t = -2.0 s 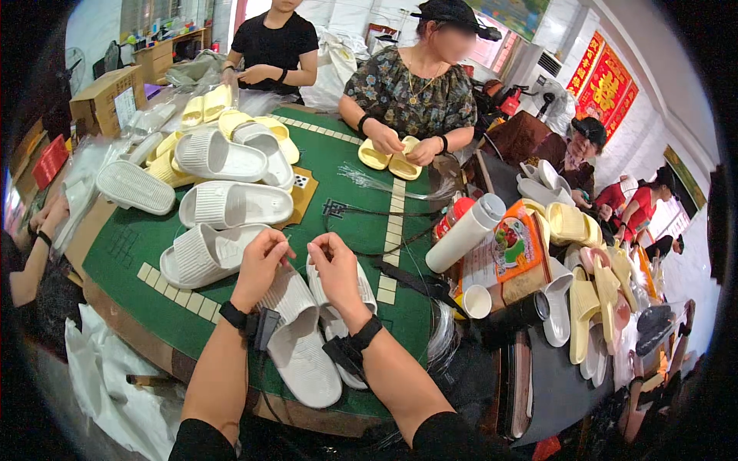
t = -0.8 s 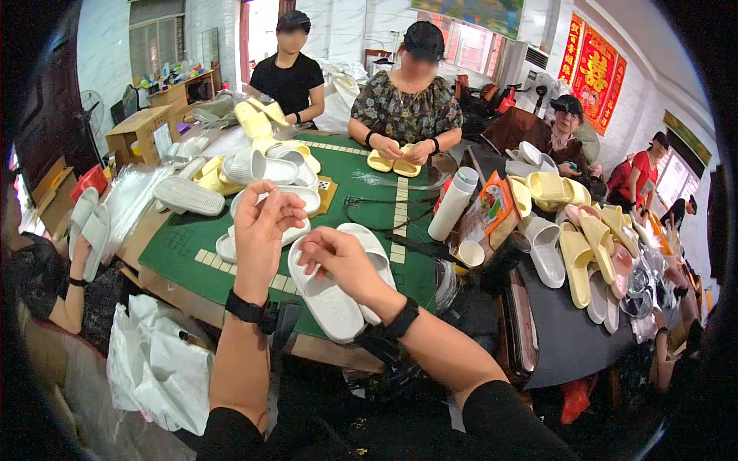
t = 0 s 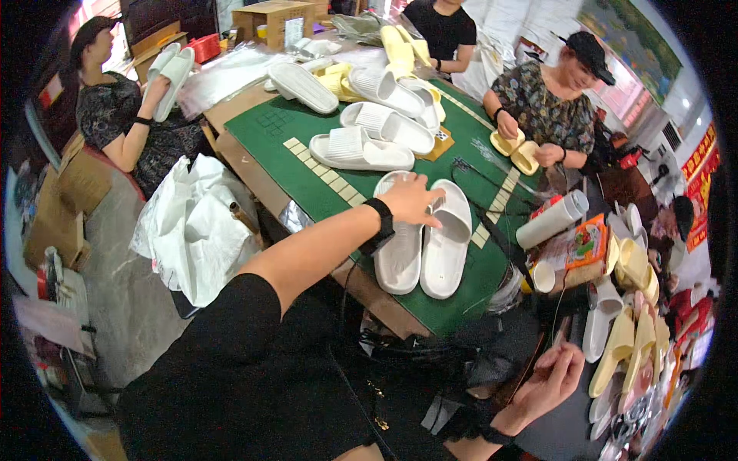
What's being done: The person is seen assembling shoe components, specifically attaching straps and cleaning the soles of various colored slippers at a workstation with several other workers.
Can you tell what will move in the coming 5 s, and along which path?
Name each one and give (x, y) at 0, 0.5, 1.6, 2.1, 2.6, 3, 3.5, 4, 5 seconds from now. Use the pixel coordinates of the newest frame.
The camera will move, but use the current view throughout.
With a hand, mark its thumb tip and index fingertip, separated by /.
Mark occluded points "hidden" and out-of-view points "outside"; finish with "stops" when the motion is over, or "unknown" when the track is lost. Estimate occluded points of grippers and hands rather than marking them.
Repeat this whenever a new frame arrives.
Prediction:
white slide slipper: (399, 236) (393, 204) (349, 159) stops
white slide slipper: (446, 239) (446, 203) (348, 106) stops
yellow slide slipper: hidden hidden (645, 345) (644, 336) (675, 343) hidden (623, 214) (420, 223) (383, 233)
yellow slide slipper: hidden hidden hidden hidden (640, 350) (657, 340) (532, 235) (460, 248) (447, 238)
left hand: (436, 229)/(442, 194) (429, 178)/(436, 159) unknown
right hand: (569, 350)/(563, 348) (551, 355)/(545, 352) (639, 410)/(636, 403) (654, 339)/(653, 337) (674, 359)/(673, 352) unknown

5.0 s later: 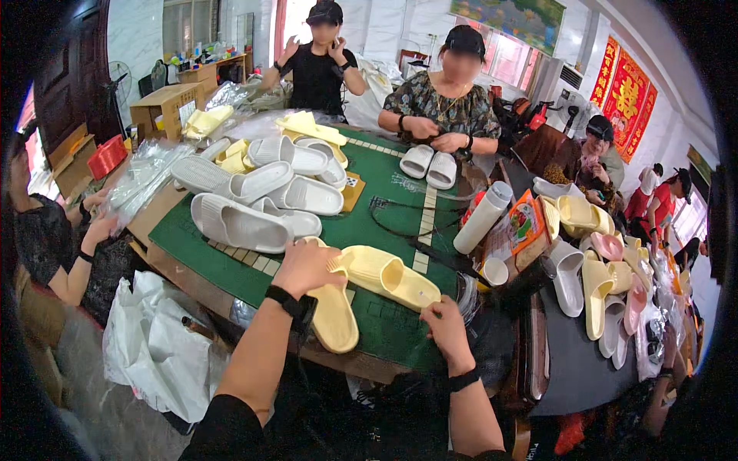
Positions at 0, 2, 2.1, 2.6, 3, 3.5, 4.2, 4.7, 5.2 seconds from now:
yellow slide slipper: (329, 300) (344, 306) stops
yellow slide slipper: (390, 278) (385, 294) (384, 296) (385, 290) (385, 290) (385, 290) (385, 290) (380, 281) (382, 282)
clear plastic tie: hidden (462, 273) (457, 279) (417, 314) (418, 291) (400, 294) (382, 280) (382, 274) (375, 279)
left hand: (342, 282)/(337, 256) (358, 286)/(357, 256) (350, 287)/(349, 259) (296, 305)/(295, 290) (301, 308)/(301, 295) (313, 262)/(310, 254) (358, 243)/(357, 243) (365, 251)/(369, 249) (366, 254)/(372, 252)
right hand: (423, 313)/(423, 316) (471, 284)/(462, 298) (467, 289)/(459, 304) (427, 330)/(428, 344) (422, 301)/(421, 314) (402, 298)/(404, 310) (388, 284)/(387, 295) (388, 283)/(390, 287) (385, 282)/(380, 284)

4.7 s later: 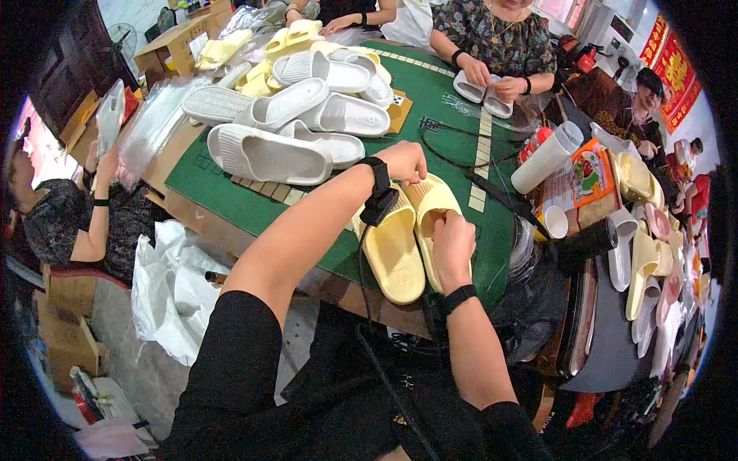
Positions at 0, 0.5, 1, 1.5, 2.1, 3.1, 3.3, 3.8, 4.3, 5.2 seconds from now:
clear plastic tie: (436, 207) (428, 213) (432, 207) (436, 196) (400, 163) stops
left hand: (417, 180)/(421, 177) (418, 184)/(424, 180) (421, 183)/(431, 179) (427, 177)/(427, 174) (396, 157)/(396, 159) (394, 158)/(393, 161) (388, 156)/(388, 159) (397, 163)/(396, 165) stops
right hand: (442, 219)/(444, 223) (439, 219)/(433, 220) (438, 216)/(433, 214) (438, 216)/(433, 216) (406, 167)/(402, 162) (405, 168)/(411, 175) stops

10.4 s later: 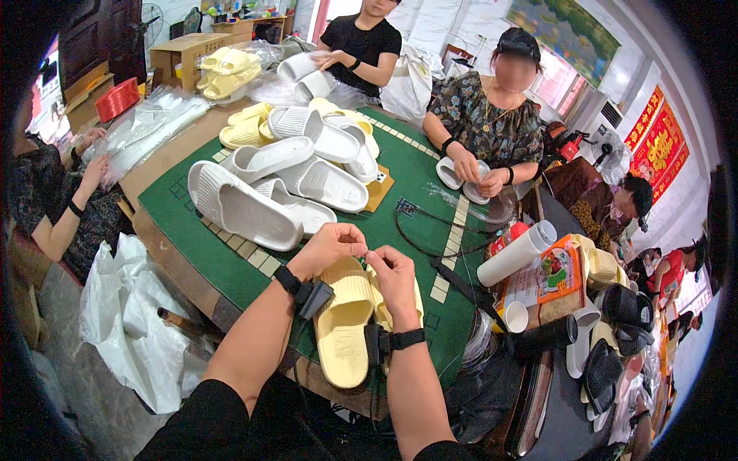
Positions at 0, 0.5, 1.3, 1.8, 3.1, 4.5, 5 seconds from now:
yellow slide slipper: (344, 323) (344, 323) (344, 323) (344, 323) (344, 323) (261, 187) (271, 189)
yellow slide slipper: (394, 305) (394, 305) (394, 305) (394, 305) (394, 305) (322, 106) (246, 125)
clear plastic tie: (367, 252) (367, 250) (369, 240) (369, 248) (346, 230) hidden hidden
left hand: (365, 249)/(362, 248) (365, 247)/(363, 250) (358, 230)/(357, 237) (361, 243)/(358, 248) (358, 194)/(358, 202) (353, 153)/(337, 99) (292, 245)/(291, 216)
right hand: (369, 254)/(369, 264) (370, 250)/(368, 261) (382, 248)/(380, 250) (376, 250)/(376, 252) (345, 256)/(349, 237) (572, 438)/(566, 432) (542, 431)/(531, 437)

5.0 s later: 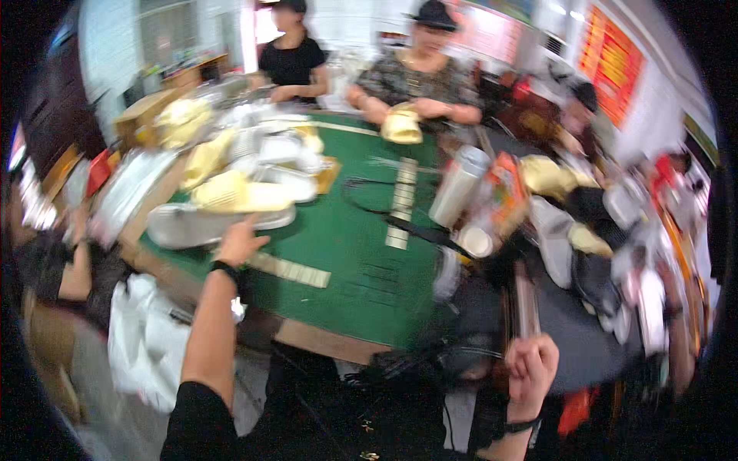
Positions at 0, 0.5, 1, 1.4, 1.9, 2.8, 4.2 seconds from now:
black slide slipper: (596, 282) (596, 282) (596, 277) (646, 259) (558, 207) (372, 306) (342, 274)
black slide slipper: hidden hidden hidden (616, 287) (484, 257) (322, 293) (297, 267)
left hand: (266, 239)/(259, 217) (275, 261)/(273, 242) (319, 306)/(323, 298) (309, 295)/(314, 290) (313, 292)/(318, 284) (299, 332)/(293, 315) (277, 283)/(278, 283)
right hand: (532, 344)/(524, 354) (648, 317)/(637, 318) (612, 286)/(604, 285) (667, 297)/(660, 287) (601, 283)/(596, 273) (389, 326)/(393, 322) (363, 246)/(361, 249)

